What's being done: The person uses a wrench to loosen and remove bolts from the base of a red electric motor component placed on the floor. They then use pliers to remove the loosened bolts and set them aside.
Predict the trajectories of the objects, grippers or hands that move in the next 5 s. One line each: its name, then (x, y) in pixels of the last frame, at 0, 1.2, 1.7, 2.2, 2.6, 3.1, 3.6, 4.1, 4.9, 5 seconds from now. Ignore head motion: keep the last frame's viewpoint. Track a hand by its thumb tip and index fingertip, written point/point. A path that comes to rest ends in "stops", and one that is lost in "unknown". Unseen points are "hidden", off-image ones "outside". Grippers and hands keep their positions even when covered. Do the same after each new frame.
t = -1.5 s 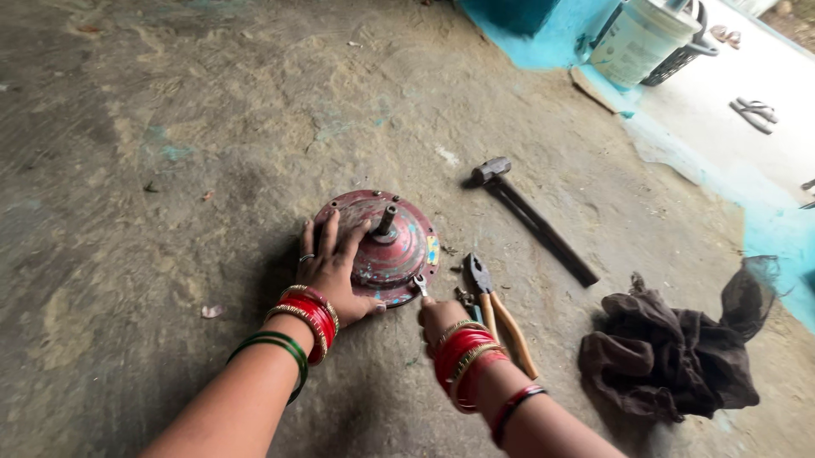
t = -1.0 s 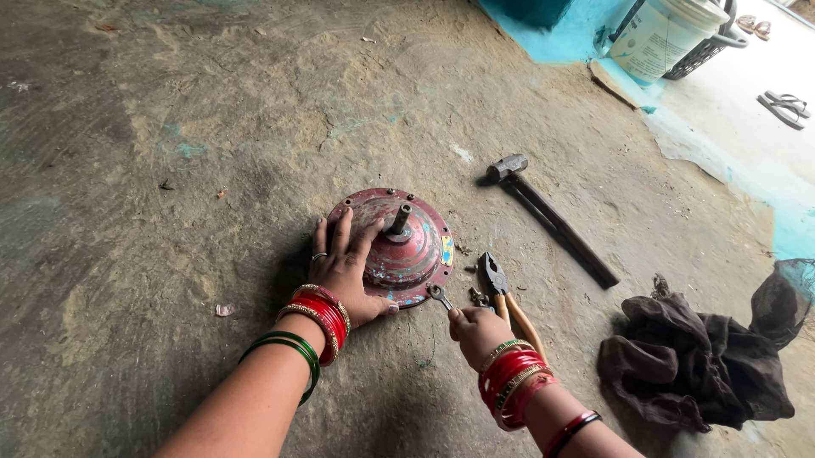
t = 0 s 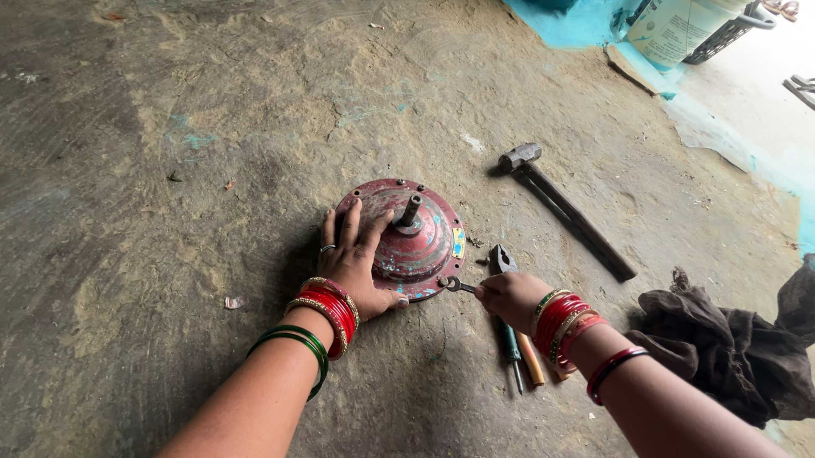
small steel wrench: (472, 290) (478, 289) (476, 288) (470, 290) (466, 300) (463, 296) (469, 295) (465, 296) (448, 285) (456, 289)
right hand: (475, 290)/(491, 306) (480, 289)/(503, 309) (480, 288)/(494, 298) (472, 292)/(492, 307) (465, 298)/(490, 323) (466, 294)/(481, 321) (469, 293)/(492, 317) (464, 296)/(487, 319) (446, 287)/(445, 313) (457, 288)/(452, 314)

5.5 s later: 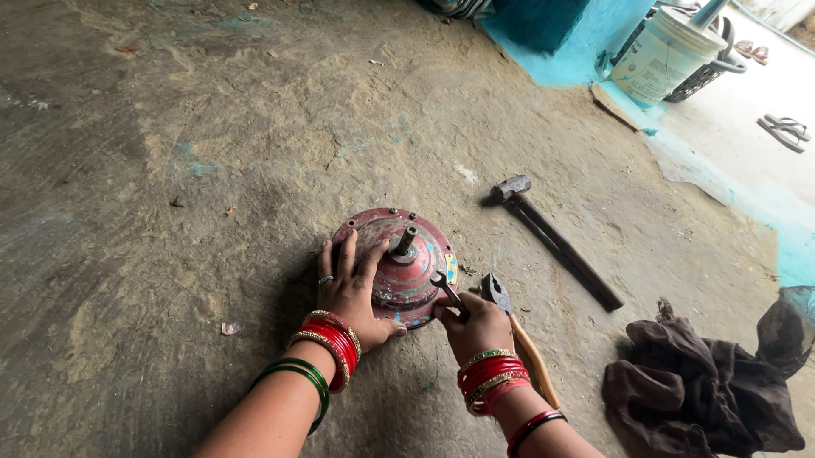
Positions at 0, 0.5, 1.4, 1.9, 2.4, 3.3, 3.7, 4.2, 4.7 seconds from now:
small steel wrench: (452, 295) (457, 294) (495, 320) (447, 353) (446, 365) (446, 365) (446, 365) hidden hidden
left hand: (396, 328)/(383, 240) (396, 331)/(384, 240) (383, 332)/(394, 243) (344, 307)/(360, 246) (350, 306)/(369, 234) (386, 339)/(371, 222) (385, 336)/(370, 223) (386, 333)/(370, 221) (392, 332)/(368, 221)
right hand: (438, 311)/(444, 303) (465, 308)/(466, 301) (490, 343)/(489, 335) (464, 364)/(459, 362) (504, 331)/(502, 327) (479, 314)/(482, 308) (452, 299)/(446, 288) (422, 317)/(418, 305) (416, 318)/(415, 304)

